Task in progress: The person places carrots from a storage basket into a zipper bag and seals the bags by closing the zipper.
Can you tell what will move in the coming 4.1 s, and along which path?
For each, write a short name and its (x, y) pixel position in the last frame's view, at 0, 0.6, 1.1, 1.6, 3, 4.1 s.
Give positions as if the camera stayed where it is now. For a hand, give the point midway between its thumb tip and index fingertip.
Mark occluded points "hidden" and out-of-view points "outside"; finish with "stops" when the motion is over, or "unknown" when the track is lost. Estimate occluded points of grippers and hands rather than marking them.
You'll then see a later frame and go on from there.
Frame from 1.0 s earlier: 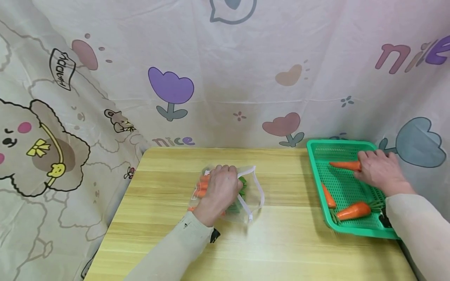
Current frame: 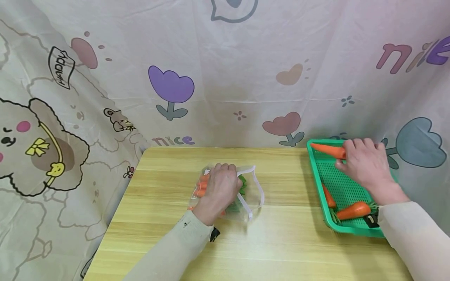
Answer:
orange carrot with green top: (335, 151) (287, 169) (265, 181) (247, 182) hidden hidden
right hand: (342, 158) (297, 173) (273, 185) (247, 186) (240, 184) (325, 185)

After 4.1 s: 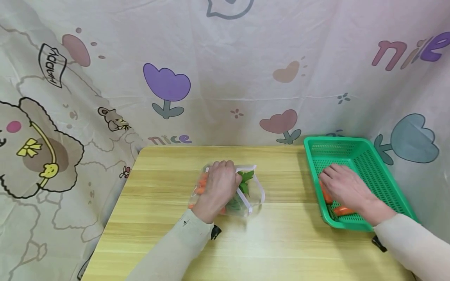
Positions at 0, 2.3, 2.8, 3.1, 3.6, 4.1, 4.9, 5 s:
thick orange carrot with green top: (347, 209) hidden hidden (356, 175) (345, 156) (294, 160) (249, 168) (245, 169)

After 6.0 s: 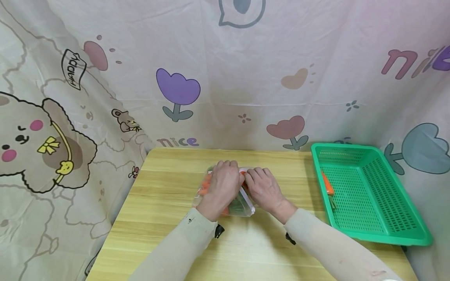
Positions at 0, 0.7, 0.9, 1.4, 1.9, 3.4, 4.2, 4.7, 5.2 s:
orange carrot with green top: (328, 183) (328, 183) (328, 183) (328, 183) (328, 183) (327, 182) (328, 178) (332, 178) (340, 180)
right hand: (240, 179) (239, 184) (243, 180) (257, 192) (258, 188) (331, 189) (339, 181) (338, 183) (352, 186)

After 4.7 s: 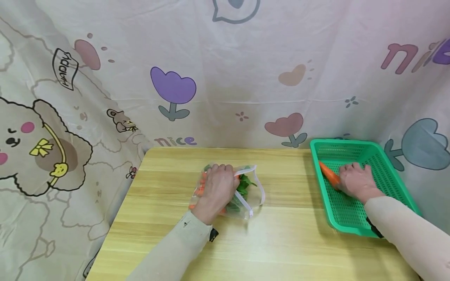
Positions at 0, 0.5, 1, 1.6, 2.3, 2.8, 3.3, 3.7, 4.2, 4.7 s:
orange carrot with green top: (331, 176) (339, 177) (340, 177) (340, 174) (348, 162) (331, 154) (304, 158) (282, 169) (256, 177) (243, 182)
right hand: (337, 181) (352, 183) (352, 183) (352, 182) (363, 169) (347, 159) (320, 161) (300, 169) (267, 179) (244, 184)

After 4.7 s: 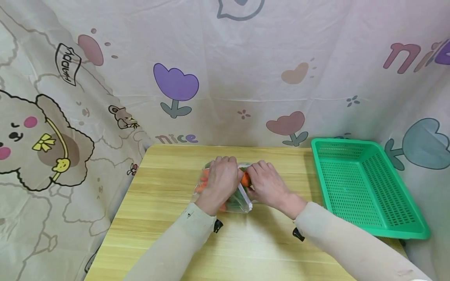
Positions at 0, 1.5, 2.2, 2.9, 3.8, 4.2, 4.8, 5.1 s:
clear plastic zipper bag: (231, 191) (233, 191) (249, 184) (244, 187) (245, 185) (242, 184) (245, 189) (247, 185)
orange carrot with green top: (245, 180) (237, 190) hidden hidden hidden hidden hidden hidden
left hand: (231, 172) (227, 172) (226, 176) (214, 151) (194, 168) (197, 173) (199, 177) (199, 176)
right hand: (245, 182) (259, 198) (255, 157) (257, 161) (284, 172) (275, 174) (284, 174) (283, 171)

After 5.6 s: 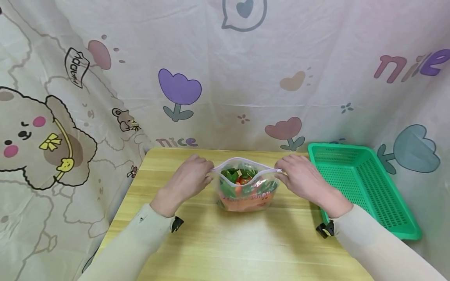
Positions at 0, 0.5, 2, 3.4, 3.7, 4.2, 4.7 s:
clear plastic zipper bag: (246, 187) (246, 188) (247, 190) (240, 189) stops
left hand: (207, 176) (202, 177) (202, 182) (193, 184) stops
right hand: (273, 174) (282, 180) (283, 186) (276, 189) (278, 189) (273, 187) (273, 188)

